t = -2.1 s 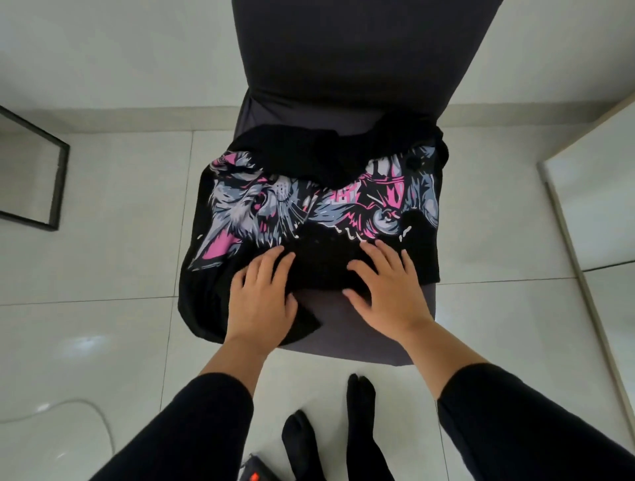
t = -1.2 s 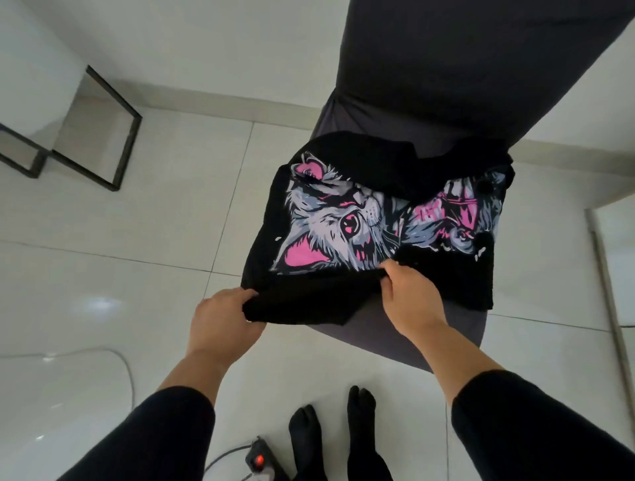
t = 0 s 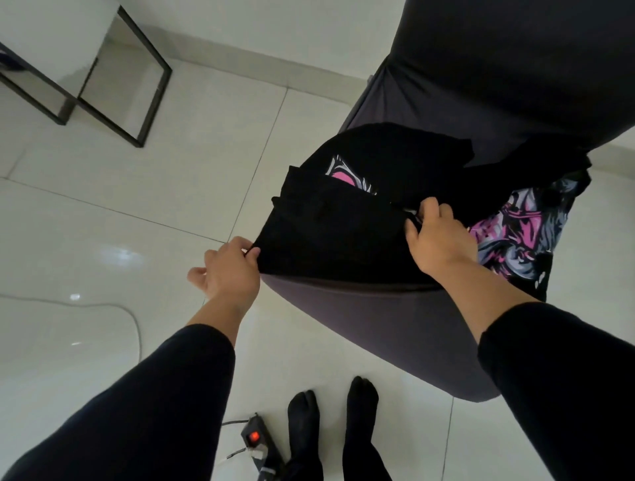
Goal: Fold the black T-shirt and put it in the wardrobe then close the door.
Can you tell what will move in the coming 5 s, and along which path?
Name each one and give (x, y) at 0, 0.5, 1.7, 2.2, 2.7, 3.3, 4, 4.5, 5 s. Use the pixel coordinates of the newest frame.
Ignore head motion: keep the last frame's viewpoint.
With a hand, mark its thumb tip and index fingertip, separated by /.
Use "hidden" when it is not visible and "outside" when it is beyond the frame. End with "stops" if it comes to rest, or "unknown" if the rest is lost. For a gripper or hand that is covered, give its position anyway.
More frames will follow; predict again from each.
black printed T-shirt: (407, 213) (416, 217) (424, 235) (414, 232) (419, 232) (417, 220) (410, 239) (412, 238) (415, 237)
left hand: (248, 246)/(250, 248) (384, 253)/(399, 215) (522, 253)/(504, 248) (437, 220)/(452, 191) (391, 147)/(375, 123) (378, 101)/(374, 87) (356, 178)/(342, 193) (304, 174)/(297, 174) (280, 199)/(275, 197)
right hand: (409, 219)/(425, 212) (457, 273)/(463, 249) outside/(611, 308) (565, 246)/(556, 224) (431, 165)/(447, 193) (449, 107)/(434, 97) (402, 212)/(402, 219) (403, 210)/(404, 223) (405, 210)/(413, 195)

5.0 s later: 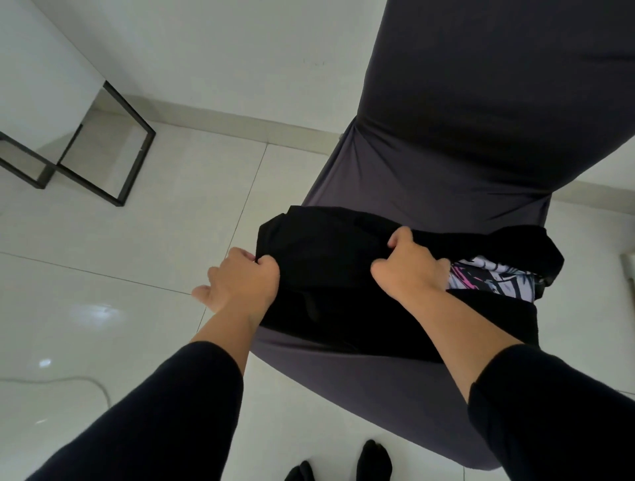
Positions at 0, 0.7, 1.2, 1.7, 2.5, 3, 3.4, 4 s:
black printed T-shirt: (397, 288) (373, 276) (383, 282) (385, 281) (403, 278) (396, 288) (405, 288) (409, 282)
left hand: (255, 257)/(250, 255) (233, 189)/(245, 197) (256, 213)/(227, 192) (443, 244)/(442, 224) (524, 273)/(520, 271) (504, 304)/(502, 304) (503, 317)/(500, 318) (548, 263)/(543, 260)
right hand: (384, 259)/(390, 243) (333, 189)/(332, 193) (355, 218)/(352, 202) (487, 251)/(472, 232) (588, 305)/(587, 298) (591, 347)/(588, 337) (562, 361)/(555, 356) (482, 303)/(475, 286)

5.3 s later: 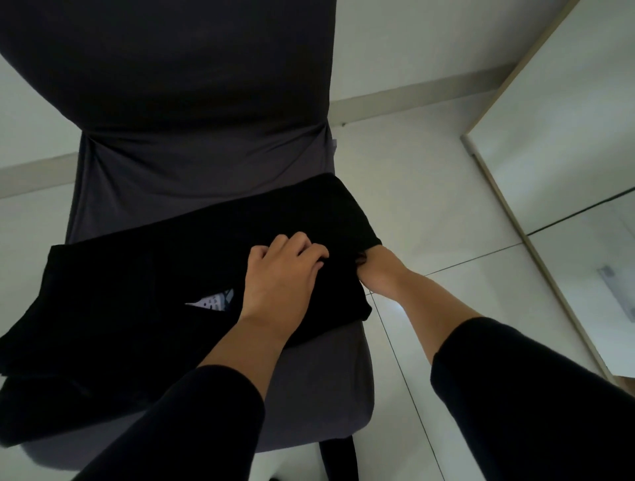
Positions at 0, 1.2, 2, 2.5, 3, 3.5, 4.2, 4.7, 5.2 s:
black printed T-shirt: (198, 298) (191, 302) (187, 297) (178, 299) (164, 309) (172, 303) (167, 299) (162, 304) (178, 303)
left hand: (316, 261)/(321, 253) (180, 321)/(190, 311) (165, 296)/(168, 275) (97, 360)/(74, 363) outside outside/(7, 381) outside outside outside/(31, 411)
right hand: (367, 262)/(362, 270) (281, 283)/(281, 258) (258, 263)/(254, 255) (193, 299)/(192, 294) (162, 320)/(163, 298) (76, 330)/(54, 306) (31, 241)/(49, 247) outside/(39, 305) (42, 372)/(28, 341)

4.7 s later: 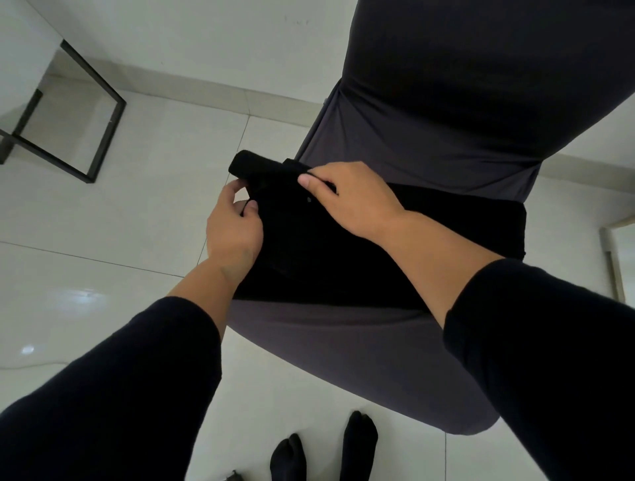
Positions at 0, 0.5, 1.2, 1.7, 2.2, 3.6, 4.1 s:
black printed T-shirt: (377, 243) (379, 249) (363, 251) (315, 284) (378, 272) (439, 273) (445, 269)
left hand: (246, 200)/(244, 177) (223, 250)/(226, 272) (228, 217)/(258, 207) (83, 219)/(143, 216) (311, 215)/(293, 174) (530, 294)/(532, 252) (405, 286)/(392, 248)
right hand: (300, 172)/(307, 200) (280, 248)/(270, 221) (228, 230)/(238, 203) (142, 208)/(107, 239) (306, 188)/(258, 201) (551, 284)/(535, 272) (533, 291)/(554, 260)

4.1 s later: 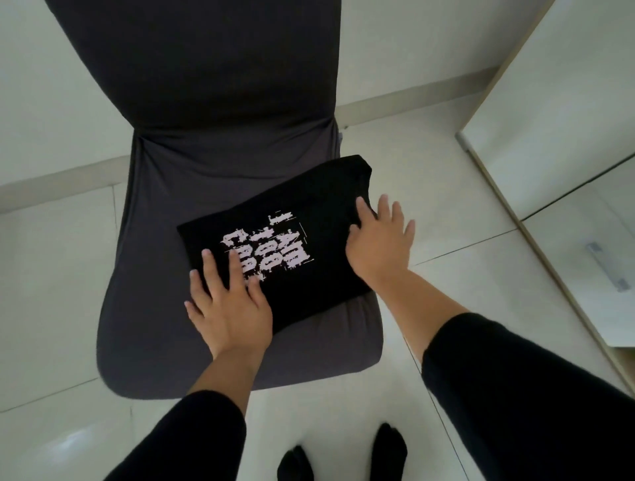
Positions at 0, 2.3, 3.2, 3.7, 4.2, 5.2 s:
black printed T-shirt: (283, 246) hidden hidden outside outside hidden

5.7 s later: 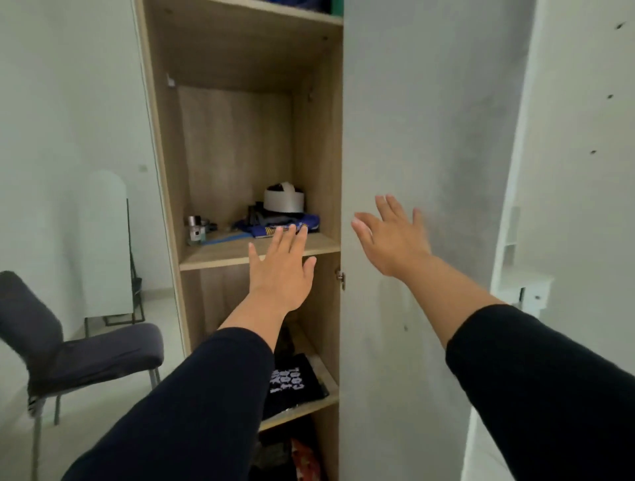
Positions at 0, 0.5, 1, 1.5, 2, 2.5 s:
white wardrobe door: (427, 228) (436, 184) (410, 224) (301, 197) (262, 188) (265, 189)
left hand: (313, 252)/(303, 220) (522, 208)/(484, 164) (442, 243)/(420, 171) (215, 240)/(200, 201) (157, 220)/(146, 189) (170, 224)/(151, 195)
right hand: (356, 219)/(357, 209) (558, 123)/(541, 117) (462, 154)/(427, 150) (260, 216)/(263, 172) (199, 223)/(196, 183) (206, 228)/(190, 186)

